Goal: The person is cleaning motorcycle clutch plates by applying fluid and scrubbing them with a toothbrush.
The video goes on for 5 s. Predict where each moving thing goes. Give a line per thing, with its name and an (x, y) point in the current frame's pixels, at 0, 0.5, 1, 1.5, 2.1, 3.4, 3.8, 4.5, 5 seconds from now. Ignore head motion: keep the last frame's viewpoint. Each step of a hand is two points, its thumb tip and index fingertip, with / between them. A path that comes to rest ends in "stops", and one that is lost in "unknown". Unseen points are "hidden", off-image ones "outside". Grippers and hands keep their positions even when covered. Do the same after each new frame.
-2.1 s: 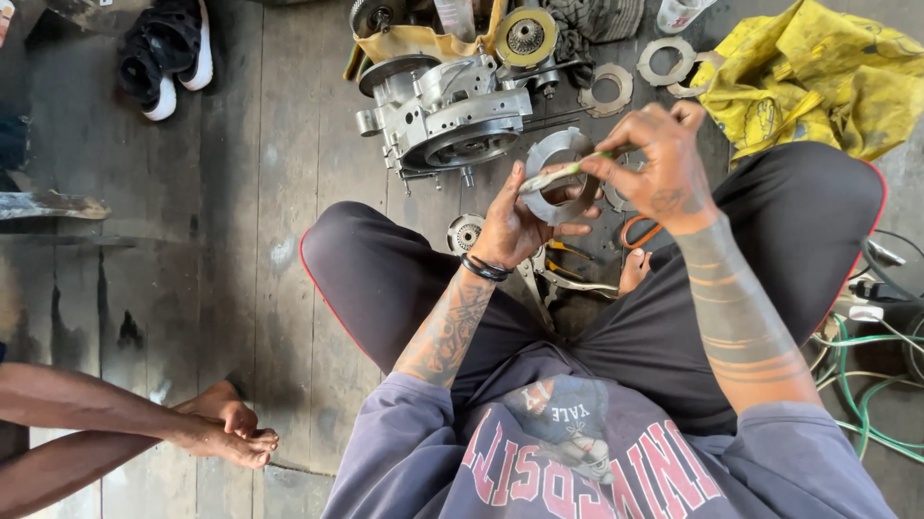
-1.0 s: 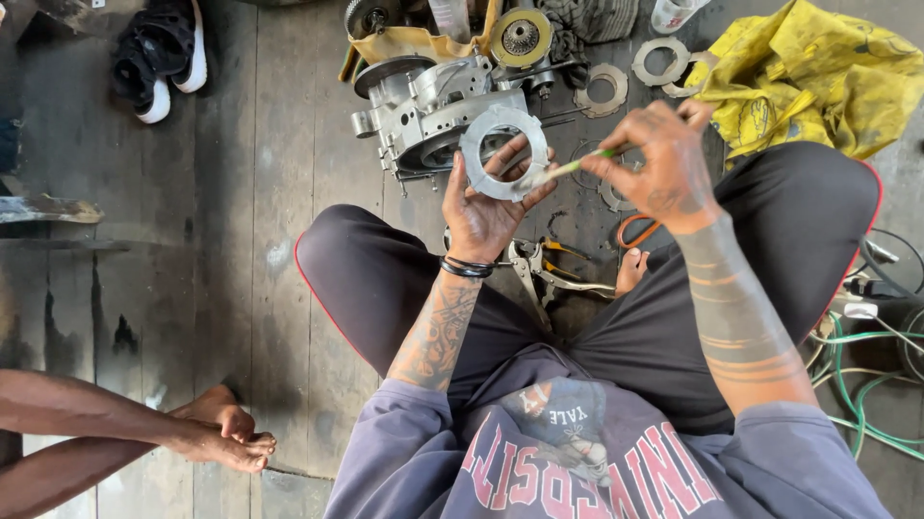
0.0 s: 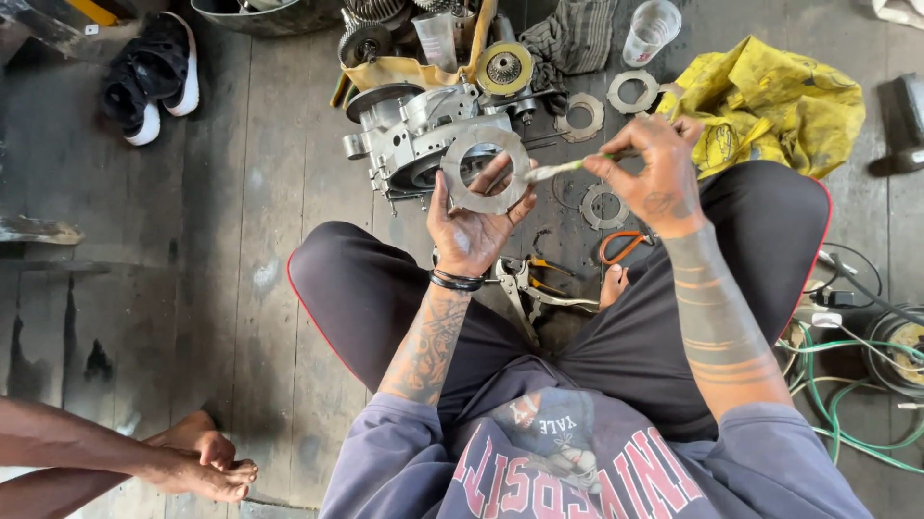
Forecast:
steel clutch plate ring: (485, 169) (497, 175) (508, 184) (521, 190) (525, 194) (543, 204) (535, 199) (522, 183) (496, 176)
green and white toothbrush: (598, 159) (597, 159) (591, 166) (599, 151) (600, 154) (587, 161) (584, 168) (568, 192) (571, 188)
left hand: (433, 172)/(507, 153) (444, 174)/(519, 160) (454, 176)/(529, 169) (475, 182)/(542, 179) (472, 186)/(547, 181) (503, 191)/(560, 193) (490, 180)/(556, 189) (472, 174)/(538, 175) (440, 173)/(514, 159)
right hand: (579, 162)/(603, 153) (574, 158)/(600, 152) (578, 160)/(604, 152) (598, 151)/(625, 151) (591, 148)/(621, 143) (576, 156)/(605, 158) (564, 170)/(590, 165) (552, 194)/(577, 186) (562, 186)/(586, 177)

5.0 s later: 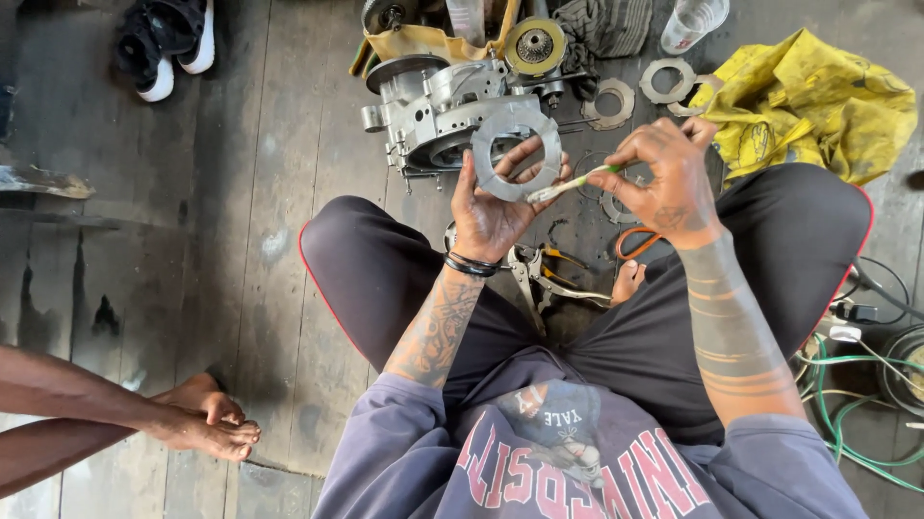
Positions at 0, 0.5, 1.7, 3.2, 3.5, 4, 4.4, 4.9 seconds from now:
steel clutch plate ring: (517, 156) (518, 149) (532, 173) (540, 174) (453, 176) (445, 231) (452, 243) (471, 241)
green and white toothbrush: (596, 173) (631, 149) (631, 149) (575, 198) (607, 173) (608, 193) (609, 190) (591, 192)
left hand: (458, 150)/(537, 139) (466, 154)/(537, 137) (471, 169)/(554, 156) (488, 170)/(547, 157) (415, 186)/(465, 158) (460, 250)/(432, 208) (459, 265)/(438, 222) (472, 262)/(461, 220)
right hand: (587, 170)/(614, 162) (616, 153)/(651, 145) (621, 139)/(650, 140) (563, 200)/(587, 188) (594, 177)/(624, 173) (603, 191)/(634, 186) (595, 192)/(633, 185) (579, 193)/(617, 187)

